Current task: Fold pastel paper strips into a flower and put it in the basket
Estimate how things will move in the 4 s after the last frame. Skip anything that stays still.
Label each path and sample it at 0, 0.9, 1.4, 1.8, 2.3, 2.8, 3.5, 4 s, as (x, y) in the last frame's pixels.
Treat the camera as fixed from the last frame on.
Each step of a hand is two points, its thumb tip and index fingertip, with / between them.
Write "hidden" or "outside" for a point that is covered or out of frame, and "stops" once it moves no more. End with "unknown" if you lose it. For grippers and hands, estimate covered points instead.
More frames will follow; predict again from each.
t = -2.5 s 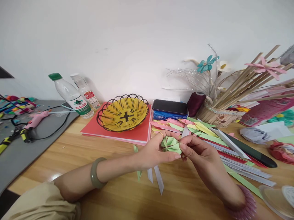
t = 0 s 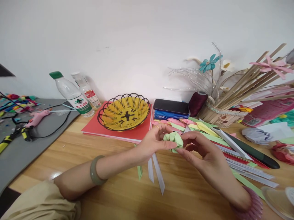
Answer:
pastel folded paper flower: (173, 141) (174, 147) (174, 148) (176, 148) (175, 148) stops
left hand: (179, 144)/(173, 133) (177, 151)/(175, 140) (174, 152)/(174, 140) (178, 153)/(176, 139) (176, 151)/(175, 139) (176, 151)/(174, 139) (174, 152)/(174, 140) (176, 149)/(172, 139)

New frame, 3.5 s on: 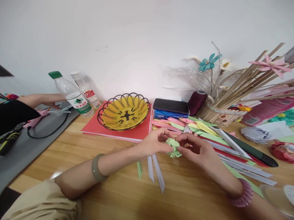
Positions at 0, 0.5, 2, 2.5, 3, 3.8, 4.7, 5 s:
pastel folded paper flower: (174, 147) (173, 147) (173, 147) (173, 148) (174, 146) (174, 139) (174, 144) (178, 147)
left hand: (174, 151)/(174, 139) (175, 148)/(172, 139) (174, 144)/(171, 138) (174, 143)/(171, 139) (176, 146)/(174, 138) (181, 147)/(181, 131) (181, 164)/(180, 120) (184, 168)/(187, 126)
right hand: (176, 145)/(175, 143) (177, 145)/(175, 142) (176, 145)/(176, 141) (177, 146)/(177, 140) (178, 143)/(174, 137) (180, 148)/(179, 137) (182, 155)/(182, 126) (179, 153)/(175, 124)

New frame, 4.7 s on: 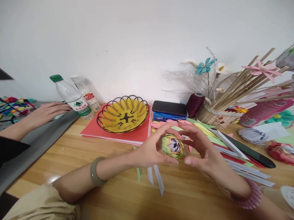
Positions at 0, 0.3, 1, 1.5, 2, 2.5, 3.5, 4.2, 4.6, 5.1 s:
pastel folded paper flower: (172, 146) (176, 149) (184, 159) (183, 161) (182, 159) (184, 155) (184, 155) (180, 152) (184, 158) (204, 156)
left hand: (180, 165)/(178, 122) (183, 170)/(185, 128) (178, 172)/(177, 148) (180, 166)/(185, 151) (182, 164)/(186, 149) (175, 150)/(183, 145) (193, 174)/(190, 144) (182, 168)/(189, 143) (190, 176)/(194, 153) (214, 178)/(210, 148)
right hand: (180, 157)/(180, 129) (177, 155)/(174, 126) (193, 169)/(182, 149) (189, 169)/(178, 154) (181, 165)/(181, 157) (192, 160)/(186, 146) (188, 160)/(187, 150) (192, 164)/(191, 154) (188, 169)/(194, 164) (214, 156)/(219, 165)

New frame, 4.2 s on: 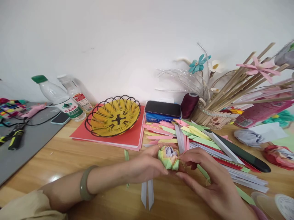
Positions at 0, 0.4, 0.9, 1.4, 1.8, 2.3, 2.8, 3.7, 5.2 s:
pastel folded paper flower: (169, 158) (172, 165) (192, 164) (232, 161) (220, 144) (189, 132) (186, 141) (187, 146) (192, 149)
left hand: (168, 177)/(179, 149) (177, 186)/(183, 159) (200, 190)/(200, 155) (245, 194)/(241, 152) (221, 153)/(228, 134) (204, 152)/(188, 122) (190, 141)/(188, 128) (195, 157)/(196, 140) (203, 158)/(194, 135)
right hand: (180, 171)/(179, 161) (175, 178)/(181, 173) (202, 166)/(207, 175) (249, 169)/(243, 161) (226, 154)/(224, 132) (202, 142)/(203, 141) (202, 153)/(203, 145) (201, 156)/(199, 150) (197, 151)/(191, 139)

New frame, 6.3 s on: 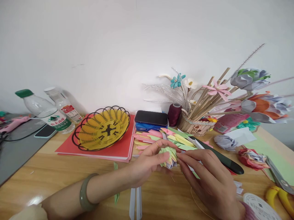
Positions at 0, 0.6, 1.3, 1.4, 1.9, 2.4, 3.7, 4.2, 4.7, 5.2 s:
pastel folded paper flower: (169, 158) (170, 161) (170, 162) (171, 161) (172, 163) (172, 163) (171, 162) (172, 163) (170, 160) (172, 163)
left hand: (171, 154)/(176, 149) (172, 156)/(177, 151) (174, 158)/(177, 150) (174, 157)/(176, 150) (176, 159)/(177, 150) (174, 156)/(178, 151) (174, 156)/(178, 150) (177, 161)/(179, 150) (175, 156)/(176, 148) (179, 164)/(178, 151)
right hand: (182, 161)/(176, 156) (181, 158)/(179, 160) (181, 162)/(175, 155) (181, 161)/(175, 155) (183, 161)/(178, 156) (191, 155)/(183, 150) (184, 159)/(182, 155) (184, 155)/(182, 155) (182, 161)/(181, 158) (182, 159)/(182, 155)

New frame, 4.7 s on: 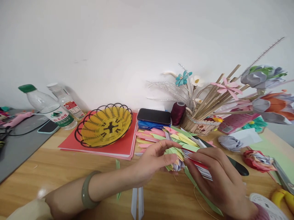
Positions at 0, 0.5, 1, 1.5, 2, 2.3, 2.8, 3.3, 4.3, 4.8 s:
pastel folded paper flower: (175, 159) (176, 163) (177, 164) (177, 164) (178, 165) (178, 165) (179, 166) (175, 161) stops
left hand: (181, 156)/(181, 148) (184, 164)/(183, 150) (184, 166)/(184, 151) (186, 166)/(184, 151) (185, 166)/(185, 151) (186, 170)/(185, 152) (187, 170)/(185, 152) (177, 152)/(181, 146) (179, 155)/(180, 150) (178, 155)/(179, 150)
right hand: (187, 160)/(186, 158) (187, 159)/(187, 155) (190, 159)/(189, 157) (194, 163)/(187, 154) (189, 157)/(191, 156) (190, 157)/(189, 156) (196, 166)/(186, 158) (195, 152)/(186, 148) (189, 148)/(186, 152) (194, 151)/(186, 146)

